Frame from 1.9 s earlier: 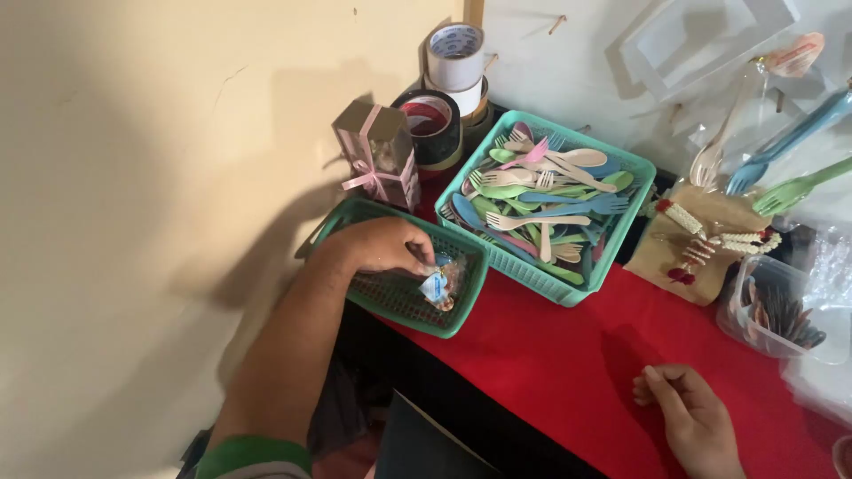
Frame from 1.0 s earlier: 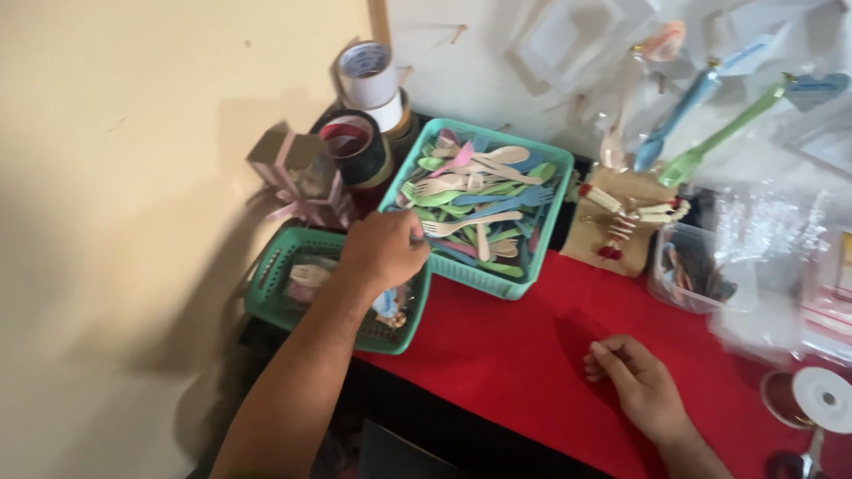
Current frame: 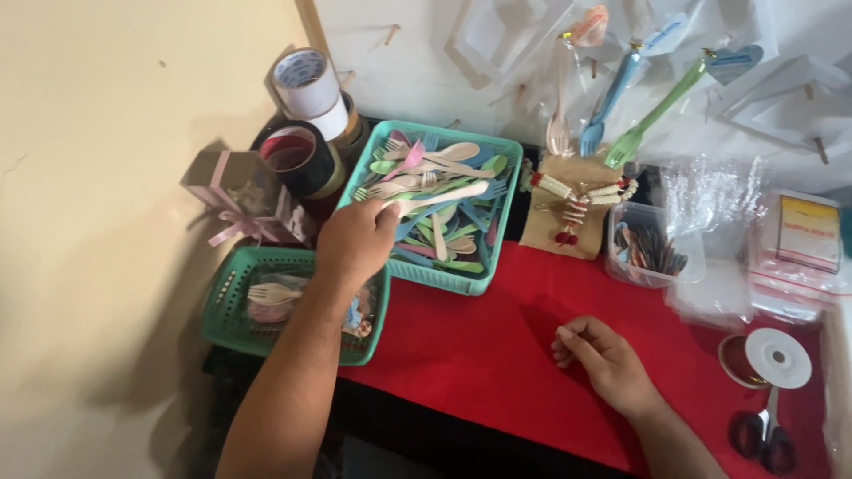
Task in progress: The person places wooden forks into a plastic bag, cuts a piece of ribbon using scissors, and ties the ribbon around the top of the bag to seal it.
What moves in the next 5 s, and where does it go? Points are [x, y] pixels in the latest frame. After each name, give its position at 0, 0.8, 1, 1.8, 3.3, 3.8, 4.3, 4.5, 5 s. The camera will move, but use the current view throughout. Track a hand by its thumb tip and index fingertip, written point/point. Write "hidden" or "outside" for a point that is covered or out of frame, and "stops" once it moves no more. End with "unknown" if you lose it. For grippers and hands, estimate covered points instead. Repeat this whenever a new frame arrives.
beige fork: [433, 200] [579, 328] [580, 336] [583, 346] [589, 344] [581, 341] [583, 344] [592, 338] [582, 334]
beige spoon: [437, 156] [437, 156] [437, 156] [437, 156] [619, 293] [590, 311] [585, 315] [588, 324] [582, 332]
left hand: [397, 205]/[388, 220] [551, 313]/[534, 322] [554, 321]/[540, 322] [582, 267]/[558, 264] [593, 325]/[586, 311] [554, 320]/[572, 296] [548, 304]/[554, 301] [549, 318]/[561, 303] [547, 350]/[570, 308]
right hand: [569, 333]/[559, 338] [601, 333]/[613, 331] [581, 347]/[594, 335] [584, 351]/[603, 352] [580, 352]/[595, 345] [580, 351]/[592, 344] [587, 355]/[595, 344] [598, 351]/[606, 339] [595, 347]/[601, 334]

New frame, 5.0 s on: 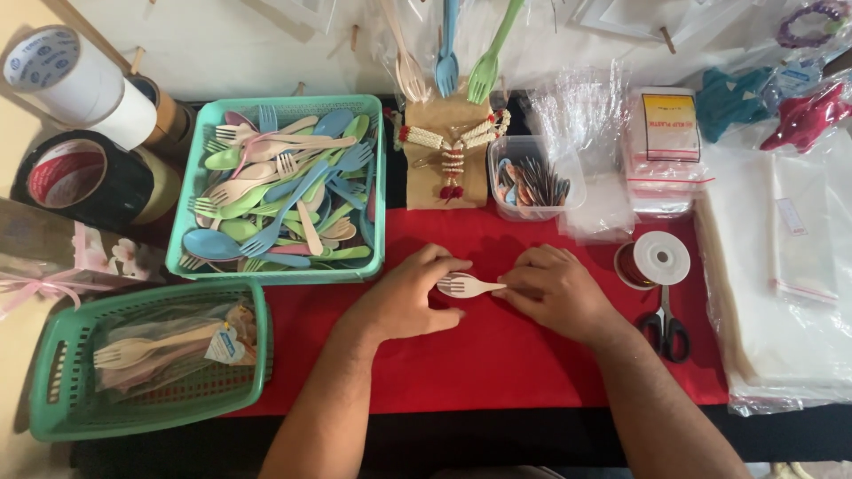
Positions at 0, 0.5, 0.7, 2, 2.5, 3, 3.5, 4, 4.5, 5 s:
left hand: [456, 317]/[469, 266] [468, 307]/[469, 278] [465, 304]/[466, 276] [465, 307]/[465, 279] [464, 307]/[463, 280] [463, 307]/[461, 283] [459, 305]/[459, 282] [464, 307]/[465, 281] [468, 307]/[464, 279] [464, 278]/[457, 255]
right hand: [502, 297]/[505, 282] [498, 298]/[501, 285] [499, 301]/[500, 285] [497, 298]/[499, 284] [495, 298]/[499, 287] [496, 301]/[497, 290] [496, 303]/[499, 292] [591, 244]/[598, 218] [605, 232]/[605, 215] [615, 245]/[612, 235]

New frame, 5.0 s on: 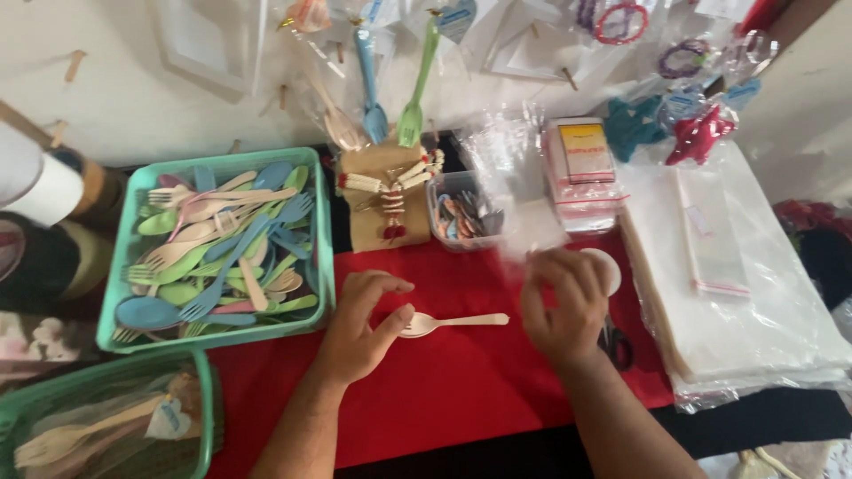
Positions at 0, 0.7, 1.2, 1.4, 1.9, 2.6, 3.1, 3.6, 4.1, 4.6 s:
beige fork: [453, 322] [453, 322] [452, 316] [453, 317] [456, 312] [452, 310] [452, 302] [444, 302] [453, 286] [459, 284]
beige spoon: [453, 323] [453, 323] [451, 317] [452, 320] [453, 315] [450, 312] [451, 305] [445, 306] [454, 290] [459, 287]
clear plastic bag: [519, 206] [384, 278] [397, 327] [405, 347] [406, 337] [404, 347] [408, 334] [408, 336] [407, 332] [414, 335]
left hand: [414, 313]/[406, 290] [371, 271]/[385, 271] [400, 292]/[407, 303] [421, 319]/[418, 323] [414, 309]/[417, 315] [417, 321]/[417, 318] [412, 305]/[417, 306] [416, 306]/[422, 303] [407, 297]/[417, 301] [415, 303]/[426, 306]
right hand: [546, 266]/[541, 257] [451, 342]/[443, 300] [477, 324]/[472, 313] [477, 321]/[471, 307] [475, 312]/[477, 302] [468, 312]/[472, 301] [474, 305]/[478, 298] [478, 300]/[481, 293] [485, 286]/[481, 267] [490, 266]/[486, 263]

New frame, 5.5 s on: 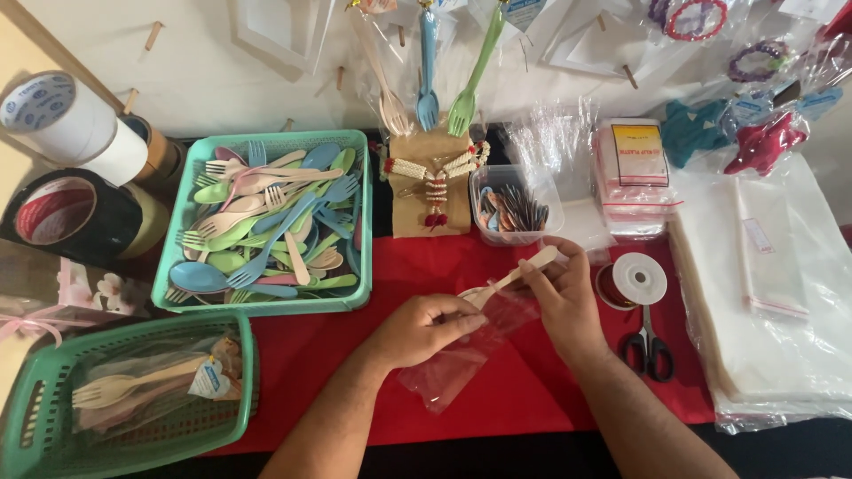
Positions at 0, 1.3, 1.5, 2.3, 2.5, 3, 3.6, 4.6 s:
beige fork: [509, 278] [556, 250] [557, 251] [547, 260] [539, 266] [509, 285] [493, 298] [482, 307]
beige spoon: [511, 281] [556, 252] [557, 252] [547, 262] [539, 267] [509, 286] [494, 299] [483, 308]
clear plastic bag: [466, 345] [444, 335] [446, 338] [448, 337] [448, 338] [452, 341] [450, 345] [459, 337]
left hand: [477, 321]/[482, 319] [468, 315]/[461, 320] [469, 322]/[458, 322] [473, 323]/[461, 324] [472, 324]/[464, 325] [478, 326]/[475, 327] [483, 320]/[477, 329] [483, 310]/[481, 321]
right hand: [531, 265]/[549, 243] [587, 244]/[612, 223] [591, 244]/[615, 225] [582, 246]/[598, 222] [571, 251]/[584, 227] [534, 268]/[544, 240] [531, 261]/[523, 247] [544, 259]/[515, 247]

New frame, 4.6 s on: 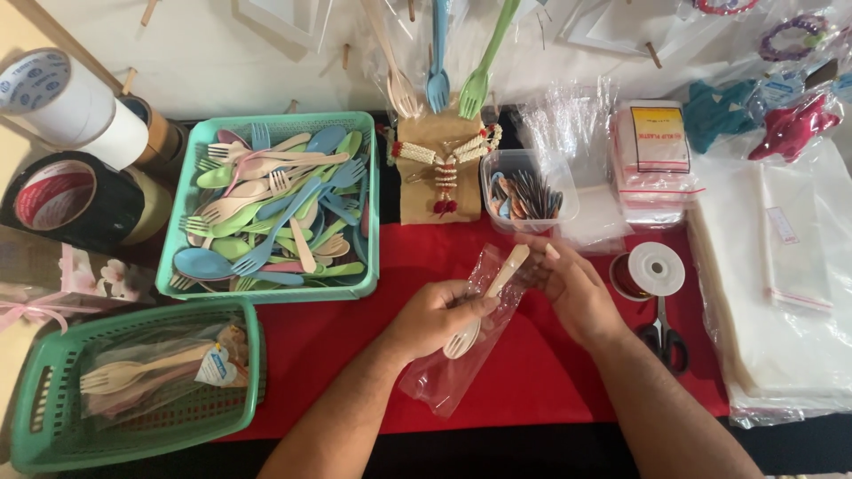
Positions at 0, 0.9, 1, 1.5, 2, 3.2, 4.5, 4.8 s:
beige fork: [489, 299] [475, 314] [474, 315] [467, 328] [463, 335] [465, 334] [507, 285] [506, 289]
beige spoon: [490, 301] [476, 316] [475, 316] [469, 330] [465, 336] [466, 335] [509, 286] [508, 290]
clear plastic bag: [465, 330] [470, 328] [470, 328] [470, 327] [467, 327] [469, 325] [511, 284] [510, 286]
left hand: [490, 303]/[488, 314] [488, 297]/[495, 305] [486, 296]/[495, 303] [485, 297]/[497, 299] [486, 293]/[498, 298] [484, 289]/[485, 294] [470, 330]/[480, 328] [472, 333]/[480, 333]
right hand: [554, 250]/[523, 237] [541, 254]/[503, 255] [544, 254]/[506, 250] [559, 245]/[511, 262] [535, 280]/[507, 273] [496, 302]/[490, 277] [547, 253]/[548, 233] [543, 252]/[551, 240]

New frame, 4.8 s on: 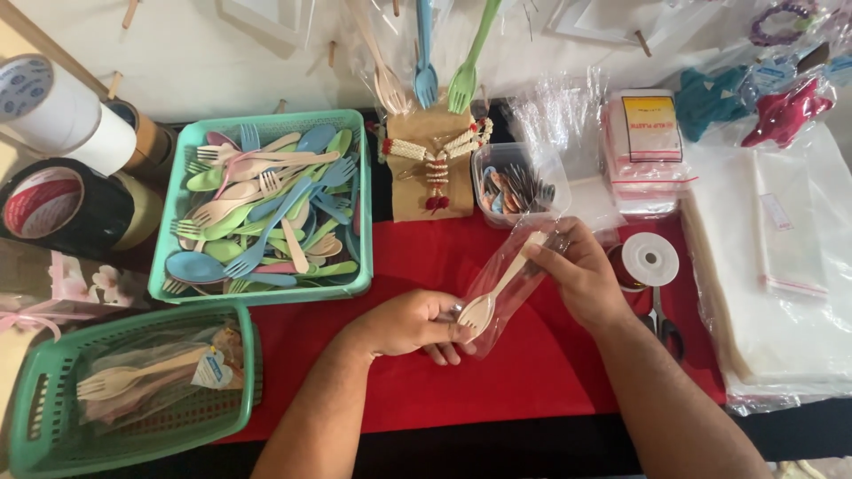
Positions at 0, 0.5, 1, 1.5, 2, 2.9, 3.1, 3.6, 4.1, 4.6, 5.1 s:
beige fork: [502, 285] [500, 289] [476, 320] [473, 323] [465, 327] [457, 306] [462, 305] [439, 315] stops
beige spoon: [503, 286] [501, 291] [477, 322] [474, 324] [466, 328] [459, 308] [463, 307] [439, 317] stops
clear plastic bag: [506, 282] [503, 287] [479, 312] [476, 317] [469, 320] [464, 305] [471, 301] [449, 311] stops
black-handled scissors: [659, 323] [659, 323] [659, 323] [659, 323] [659, 323] [659, 323] [659, 323] [658, 327] [659, 340] [617, 366] [596, 347]
white spool of ribbon: [646, 261] [646, 261] [646, 261] [646, 261] [646, 261] [646, 261] [646, 261] [646, 261] [646, 261] [635, 281] [631, 287]
left hand: [468, 329]/[476, 329] [470, 329]/[475, 329] [480, 322]/[481, 311] [481, 322]/[481, 316] [476, 330]/[471, 322] [461, 310]/[454, 277] [466, 309]/[456, 274] [628, 323]/[610, 313] [616, 316]/[602, 308] [553, 318]/[539, 315] [542, 319]/[532, 318]
right hand: [537, 247]/[545, 235] [536, 252]/[541, 242] [506, 278]/[507, 264] [514, 264]/[506, 246] [512, 271]/[503, 271] [502, 275]/[516, 251] [521, 278]/[528, 259] [659, 330]/[675, 319] [645, 356]/[671, 331] [619, 373]/[609, 376] [601, 346]/[585, 355]

